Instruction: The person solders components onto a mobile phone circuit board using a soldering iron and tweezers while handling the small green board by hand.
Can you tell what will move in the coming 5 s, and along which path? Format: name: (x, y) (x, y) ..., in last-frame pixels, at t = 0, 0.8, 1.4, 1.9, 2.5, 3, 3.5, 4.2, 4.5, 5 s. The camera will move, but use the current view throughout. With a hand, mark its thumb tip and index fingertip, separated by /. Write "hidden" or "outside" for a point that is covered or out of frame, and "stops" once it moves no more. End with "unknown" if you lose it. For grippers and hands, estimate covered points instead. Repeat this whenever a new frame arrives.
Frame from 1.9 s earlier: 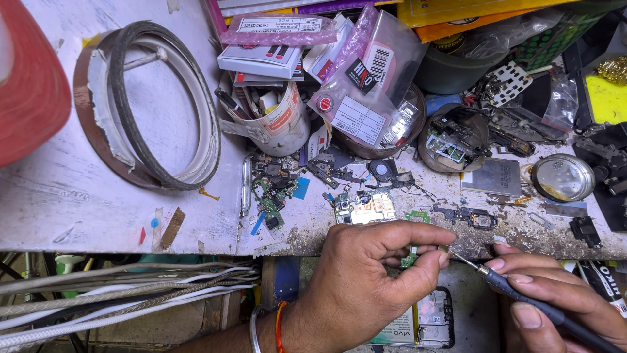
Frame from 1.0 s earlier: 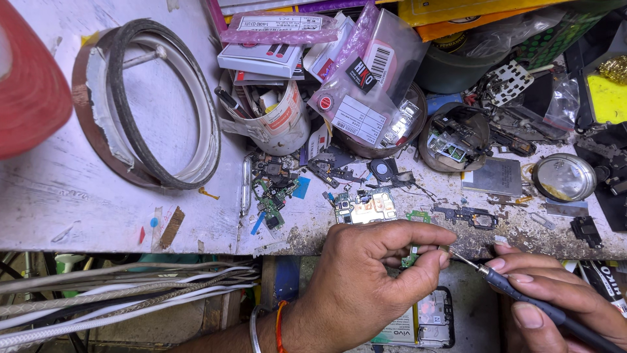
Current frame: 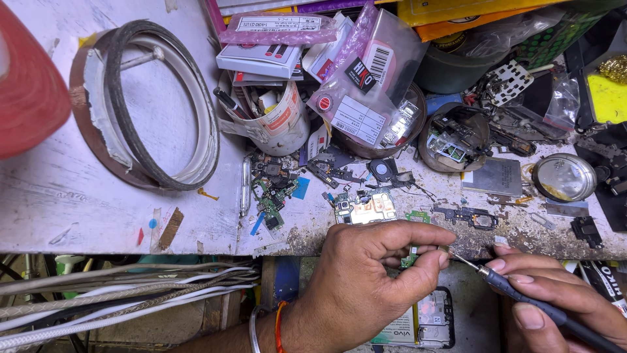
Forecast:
dark-handled soldering iron: (539, 307) (542, 306) (541, 306) (539, 304) (540, 305) (572, 283) outside (574, 270) (550, 295) (542, 293)
right hand: (524, 297)/(522, 280) (528, 299)/(524, 280) (525, 299)/(522, 283) (524, 298)/(522, 277) (525, 296)/(523, 276) (618, 311)/(584, 291) outside/(617, 285) (599, 283)/(585, 270) (563, 302)/(565, 281) (551, 293)/(554, 280)

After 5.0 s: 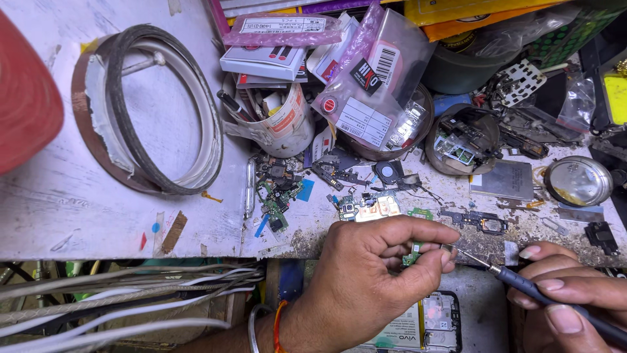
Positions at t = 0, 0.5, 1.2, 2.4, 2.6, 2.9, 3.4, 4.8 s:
dark-handled soldering iron: (549, 299) (545, 297) outside (544, 303) stops
right hand: (559, 300)/(561, 286) (561, 300)/(561, 280) (599, 306)/(601, 281) (532, 300)/(536, 289) (530, 300)/(533, 289) (530, 300)/(534, 286) stops

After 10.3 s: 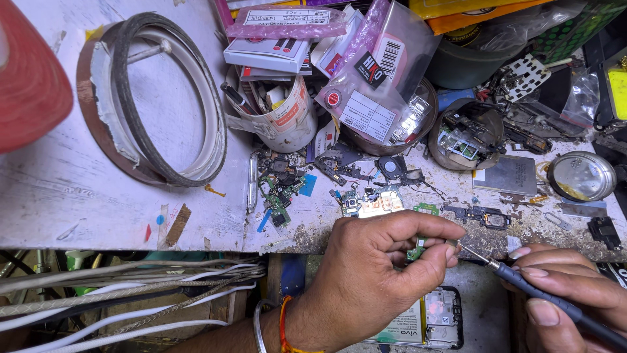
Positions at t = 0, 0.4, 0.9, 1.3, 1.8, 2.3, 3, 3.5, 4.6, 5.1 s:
small green circuit board: (417, 250) (416, 249) (418, 251) (416, 244) (422, 244) (430, 244) (423, 246) (424, 245) (415, 224) (420, 176)
dark-handled soldering iron: (550, 298) (549, 297) (565, 296) (597, 281) outside outside outside outside hidden hidden
left hand: (450, 255)/(456, 237) (449, 255)/(455, 237) (451, 254)/(458, 237) (449, 248)/(456, 232) (469, 240)/(473, 229) (474, 249)/(469, 244) (469, 250)/(460, 243) (468, 249)/(460, 245) (414, 201)/(441, 189) (417, 190)/(420, 140)
right hand: (538, 296)/(544, 274) (537, 295)/(543, 272) (560, 298)/(564, 273) outside/(579, 277) outside outside outside outside (480, 197)/(487, 177) (498, 184)/(505, 165)

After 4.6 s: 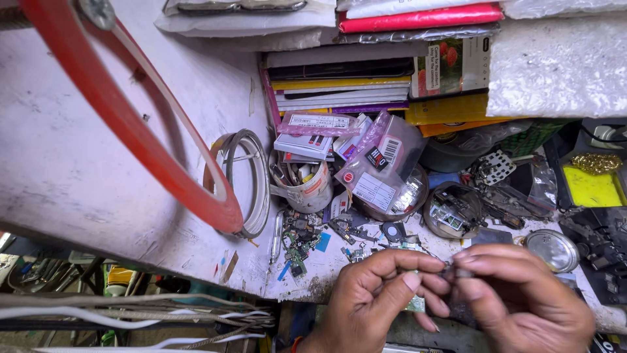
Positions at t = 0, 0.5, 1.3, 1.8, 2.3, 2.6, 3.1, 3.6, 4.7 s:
small green circuit board: (415, 297) (419, 258) (422, 259) (419, 259) (426, 259) (421, 253) (417, 249) stops
tiny metal charging connector: (463, 273) hidden hidden (454, 262) (453, 265) (451, 268) (446, 268) stops
left hand: (415, 278)/(436, 270) (417, 270)/(419, 229) (421, 272)/(436, 243) (424, 282)/(428, 234) (428, 287)/(426, 231) (418, 281)/(416, 223) (421, 282)/(411, 221) (418, 282)/(411, 220) (416, 278)/(414, 220)
right hand: (467, 279)/(471, 264) (483, 269)/(487, 254) (466, 269)/(467, 253) (466, 269)/(473, 252) (464, 271)/(469, 256) (458, 277)/(465, 264) (457, 275)/(462, 259) (455, 273)/(457, 254) (458, 274)/(455, 255)

